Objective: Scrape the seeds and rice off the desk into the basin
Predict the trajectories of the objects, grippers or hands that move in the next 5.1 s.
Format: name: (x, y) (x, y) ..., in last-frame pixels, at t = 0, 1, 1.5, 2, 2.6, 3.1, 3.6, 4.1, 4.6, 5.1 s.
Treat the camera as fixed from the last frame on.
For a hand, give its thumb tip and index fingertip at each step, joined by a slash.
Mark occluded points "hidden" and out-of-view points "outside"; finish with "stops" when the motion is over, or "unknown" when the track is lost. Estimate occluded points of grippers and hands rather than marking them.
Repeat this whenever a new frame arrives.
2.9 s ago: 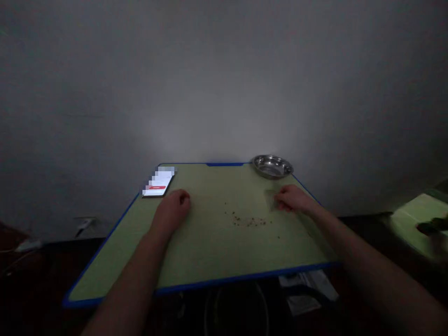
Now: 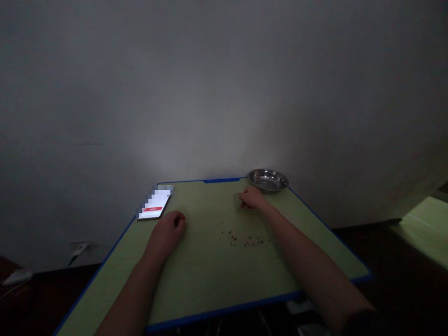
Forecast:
clear plastic protractor: (238, 201) (274, 211) (279, 197) (285, 199) (280, 210) (284, 208) (280, 209) (283, 205) (279, 219) (283, 212)
right hand: (237, 196)/(239, 201) (278, 208)/(284, 215) (281, 193)/(279, 195) (291, 201)/(286, 201) (287, 211)/(284, 214) (289, 210)/(284, 210) (285, 211)/(280, 209) (291, 204)/(284, 205) (285, 215)/(280, 218) (290, 209)/(288, 211)

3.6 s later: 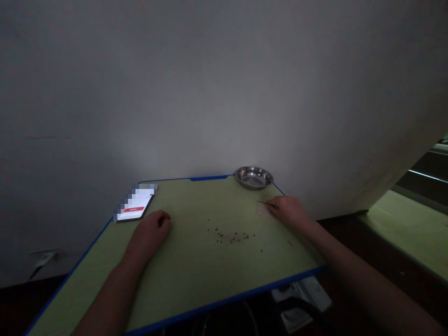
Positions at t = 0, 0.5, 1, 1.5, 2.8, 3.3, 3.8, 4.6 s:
clear plastic protractor: (265, 205) (268, 201) (264, 216) (268, 208) (283, 195) (270, 234) (269, 248) (242, 265)
right hand: (270, 207)/(266, 206) (275, 200)/(270, 201) (270, 211)/(266, 214) (275, 205)/(273, 208) (286, 200)/(282, 190) (275, 229)/(264, 226) (276, 244)/(267, 239) (247, 258)/(239, 253)

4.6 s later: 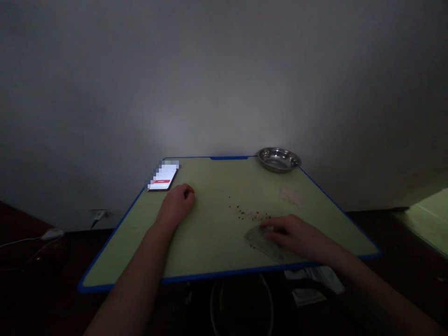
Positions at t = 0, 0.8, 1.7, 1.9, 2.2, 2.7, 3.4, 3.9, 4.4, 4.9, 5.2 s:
clear plastic protractor: (261, 240) (257, 254) (231, 190) (222, 197) (219, 198) (265, 213) (259, 189) (251, 196) (249, 198) (252, 195) (270, 187)
scattered red seeds mixed with rice: (251, 216) (251, 216) (251, 216) (251, 216) (251, 216) (249, 217) (245, 209) (244, 210) stops
right hand: (267, 234)/(258, 229) (263, 241)/(259, 245) (236, 188)/(235, 190) (224, 193)/(223, 193) (223, 195)/(222, 197) (268, 207)/(268, 211) (262, 184)/(262, 188) (256, 189)/(255, 193) (253, 192)/(253, 196) (257, 190)/(257, 195) (275, 181)/(274, 185)

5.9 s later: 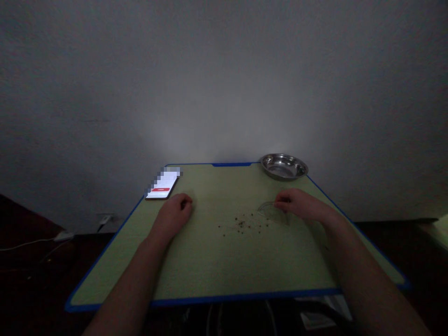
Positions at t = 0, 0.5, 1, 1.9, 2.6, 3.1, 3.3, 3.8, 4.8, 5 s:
clear plastic protractor: (273, 212) (261, 226) (259, 214) (249, 206) (238, 202) (266, 203) (274, 200) (247, 203) (260, 207) (277, 206)
right hand: (275, 205)/(278, 210) (265, 217)/(267, 222) (262, 206)/(265, 212) (252, 202)/(255, 207) (242, 199)/(243, 202) (273, 200)/(275, 202) (279, 195)/(280, 199) (254, 201)/(256, 202) (266, 205)/(267, 206) (284, 204)/(285, 206)

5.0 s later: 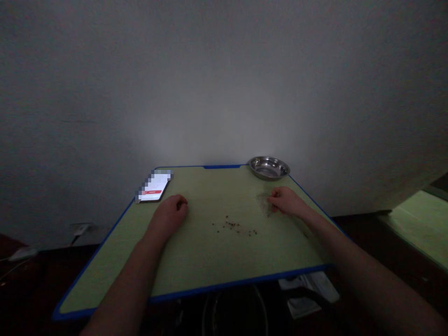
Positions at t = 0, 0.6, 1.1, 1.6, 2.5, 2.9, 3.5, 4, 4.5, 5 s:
clear plastic protractor: (265, 203) (280, 203) (262, 231) (261, 231) (249, 242) (262, 233) (251, 236) (265, 226) (257, 224) (254, 222)
right hand: (271, 201)/(272, 203) (284, 199)/(288, 206) (263, 225)/(267, 231) (265, 224)/(269, 231) (254, 233)/(258, 241) (268, 225)/(273, 233) (257, 228)/(259, 234) (272, 219)/(277, 228) (263, 216)/(267, 224) (261, 216)/(264, 222)

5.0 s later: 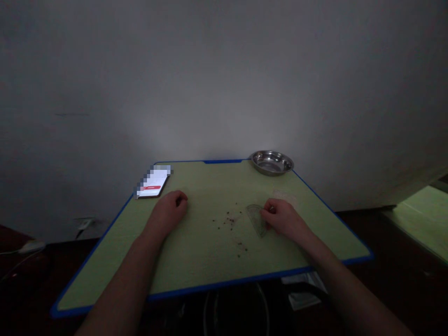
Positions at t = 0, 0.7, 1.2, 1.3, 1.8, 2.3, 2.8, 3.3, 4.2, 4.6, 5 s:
clear plastic protractor: (256, 218) (286, 203) (273, 223) (268, 233) (255, 249) (241, 241) (246, 240) (244, 240) (251, 244) (246, 231) (247, 238)
right hand: (263, 212)/(266, 218) (290, 198)/(294, 206) (276, 215)/(282, 225) (272, 224)/(278, 235) (259, 238)/(265, 247) (245, 231)/(249, 240) (249, 229)/(251, 236) (248, 230)/(249, 237) (250, 233)/(251, 239) (248, 220)/(249, 226) (249, 231)/(251, 237)

